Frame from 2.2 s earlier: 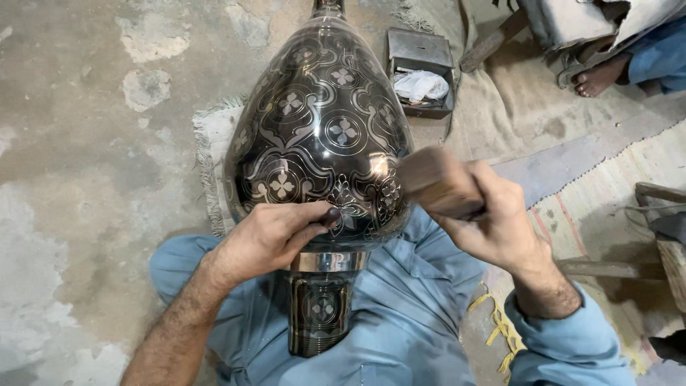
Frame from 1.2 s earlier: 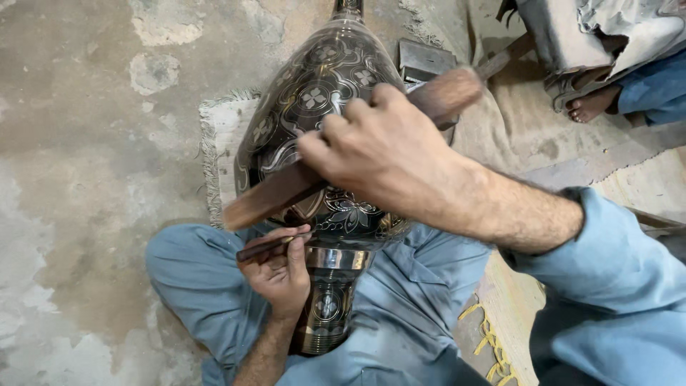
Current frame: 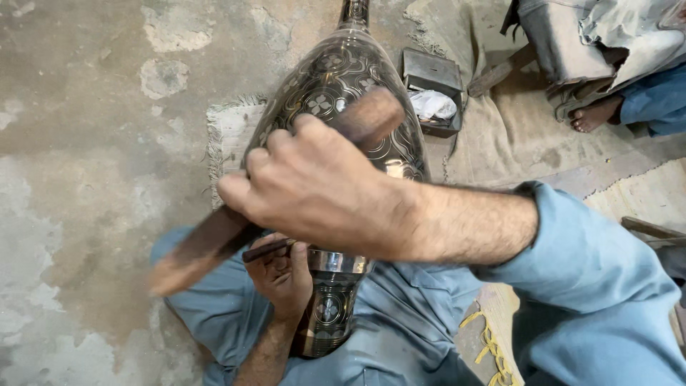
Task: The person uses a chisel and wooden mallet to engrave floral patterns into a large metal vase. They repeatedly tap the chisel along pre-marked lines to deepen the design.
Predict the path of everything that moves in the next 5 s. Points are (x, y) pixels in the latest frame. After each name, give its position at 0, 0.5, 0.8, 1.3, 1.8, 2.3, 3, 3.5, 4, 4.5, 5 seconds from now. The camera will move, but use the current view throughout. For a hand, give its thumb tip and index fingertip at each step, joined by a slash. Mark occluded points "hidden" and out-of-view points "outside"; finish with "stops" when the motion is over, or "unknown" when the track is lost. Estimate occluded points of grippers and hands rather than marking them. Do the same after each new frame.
wooden mallet stick: (281, 189) (320, 179) (365, 194) (437, 221) (441, 203) (399, 177) (313, 201) (363, 152) (314, 187) (307, 190) (321, 189)
small metal chisel: (271, 249) (293, 236) (298, 234) (308, 232) (318, 228) (297, 236) (291, 240) (286, 243) (273, 257) (293, 239) (289, 242)
left hand: (301, 244)/(273, 236) (307, 238)/(306, 228) (309, 237)/(314, 222) (317, 253)/(338, 238) (312, 235)/(323, 216) (311, 241)/(303, 228) (302, 246)/(283, 247) (310, 243)/(288, 235) (302, 248)/(273, 240) (315, 241)/(308, 231) (309, 243)/(295, 229)
right hand: (266, 203)/(274, 176) (290, 194)/(300, 175) (381, 184)/(369, 172) (428, 203)/(434, 190) (439, 213)/(443, 183) (418, 190)/(401, 153) (274, 220)/(296, 200) (337, 161)/(349, 149) (266, 217)/(290, 194) (294, 199)/(302, 180) (343, 187)/(336, 159)

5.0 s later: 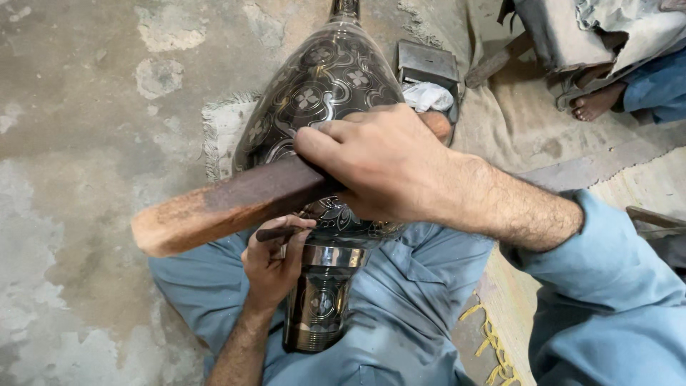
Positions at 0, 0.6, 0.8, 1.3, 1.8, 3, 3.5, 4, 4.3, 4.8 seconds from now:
wooden mallet stick: (305, 177) (334, 190) (350, 204) (420, 231) (410, 198) (434, 225) (350, 176) (341, 166) (391, 149) (376, 174)
small metal chisel: (282, 232) (307, 232) (316, 232) (339, 232) (321, 223) hidden (277, 239) (277, 234) (291, 226) (307, 228)
left hand: (302, 232)/(287, 218) (308, 232)/(309, 217) (307, 235)/(321, 220) (317, 243)/(334, 225) (316, 234)/(323, 213) (307, 239)/(322, 225) (300, 238)/(284, 228) (299, 239)/(279, 229) (308, 232)/(296, 214) (316, 229)/(315, 212)
right hand: (327, 174)/(319, 147) (346, 189)/(335, 166) (370, 203)/(349, 170) (401, 223)/(412, 194) (417, 218)/(417, 185) (425, 213)/(431, 196) (371, 183)/(356, 154) (287, 187)/(323, 175) (397, 152)/(388, 135) (405, 191)/(387, 149)

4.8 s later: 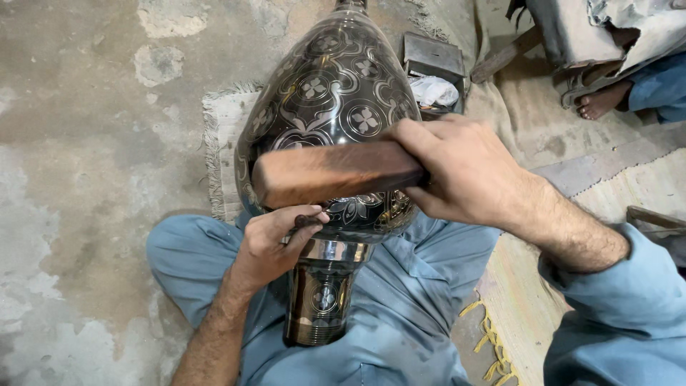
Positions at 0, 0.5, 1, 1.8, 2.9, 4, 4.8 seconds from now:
wooden mallet stick: (381, 166) (332, 186) (345, 175) (349, 163) (431, 231) (395, 185) (382, 163)
small metal chisel: (308, 221) (293, 226) (281, 230) hidden (358, 232) hidden (305, 229)
left hand: (317, 223)/(316, 204) (312, 225)/(308, 211) (310, 230)/(297, 218) (310, 227)/(303, 217) (331, 244)/(354, 221) (317, 233)/(321, 219) (320, 231)/(311, 220)
right hand: (411, 184)/(393, 140) (349, 187)/(345, 161) (306, 188)/(335, 172) (298, 187)/(315, 167) (418, 211)/(430, 199) (406, 191)/(384, 159) (359, 174)/(369, 155)

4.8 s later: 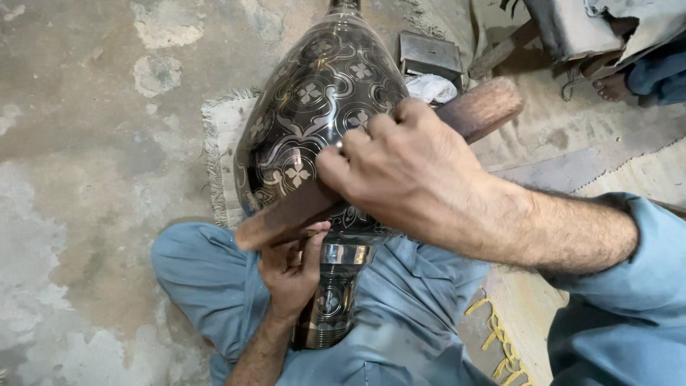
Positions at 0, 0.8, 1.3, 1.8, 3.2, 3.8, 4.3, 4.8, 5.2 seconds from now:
wooden mallet stick: (377, 165) (290, 203) (376, 178) (384, 177) (373, 191) (392, 217) (422, 200) (420, 246) (443, 273)
small metal chisel: (303, 234) hidden hidden hidden hidden hidden (339, 226) (348, 242) (366, 256)
left hand: (319, 235)/(309, 224) (315, 236)/(301, 230) (321, 238)/(318, 224) (316, 233)/(310, 218) (308, 244)/(305, 229) (323, 255)/(331, 231) (322, 236)/(340, 214) (319, 247)/(347, 231) (329, 253)/(366, 244)
right hand: (355, 177)/(363, 157) (294, 194)/(303, 174) (371, 184)/(366, 162) (364, 182)/(365, 164) (354, 194)/(357, 178) (404, 204)/(390, 181) (419, 218)/(425, 189) (415, 229)/(425, 213) (418, 221)/(436, 225)

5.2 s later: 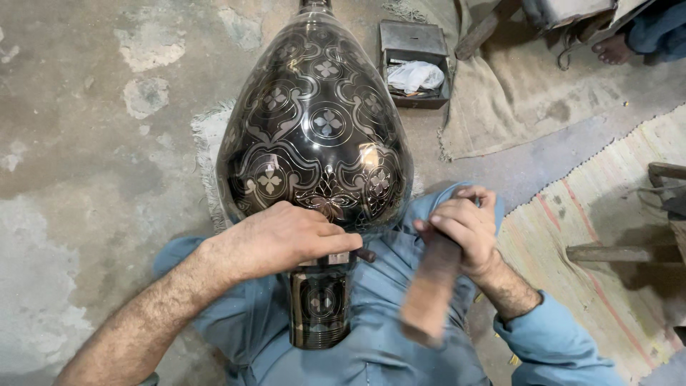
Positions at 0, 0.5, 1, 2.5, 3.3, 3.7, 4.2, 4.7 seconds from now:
wooden mallet stick: (442, 263) (416, 194) (364, 211) (299, 202) (270, 212) (281, 196) (261, 217) (312, 182)
small metal chisel: (360, 252) (300, 233) hidden hidden (275, 253) (274, 252) hidden hidden
left hand: (322, 253)/(359, 240) (311, 237)/(307, 221) (306, 255)/(309, 230) (304, 242)/(282, 238) (307, 244)/(286, 242) (307, 245)/(290, 244) (307, 239)/(295, 246) (311, 241)/(294, 243)
right hand: (411, 210)/(429, 213) (425, 210)/(415, 178) (392, 206)/(366, 168) (292, 209)/(306, 187) (271, 215)/(267, 192) (261, 213)/(266, 190) (262, 215)/(265, 193) (270, 220)/(287, 189)

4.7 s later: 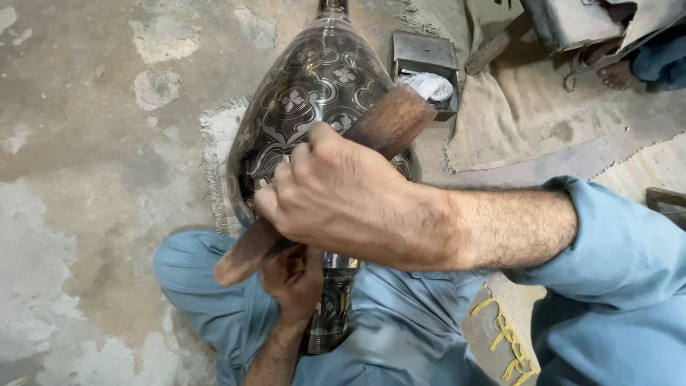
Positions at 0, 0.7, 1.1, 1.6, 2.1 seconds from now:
wooden mallet stick: (324, 186) (307, 204) (298, 207) (345, 207) (417, 221)
left hand: (314, 245)/(297, 246) (311, 247)/(292, 248) (314, 241)/(302, 238) (316, 243)/(314, 227) (319, 252)/(348, 229)
right hand: (278, 221)/(298, 191) (285, 219)/(293, 192) (298, 211)/(312, 188) (350, 203)/(340, 182) (415, 216)/(423, 193)

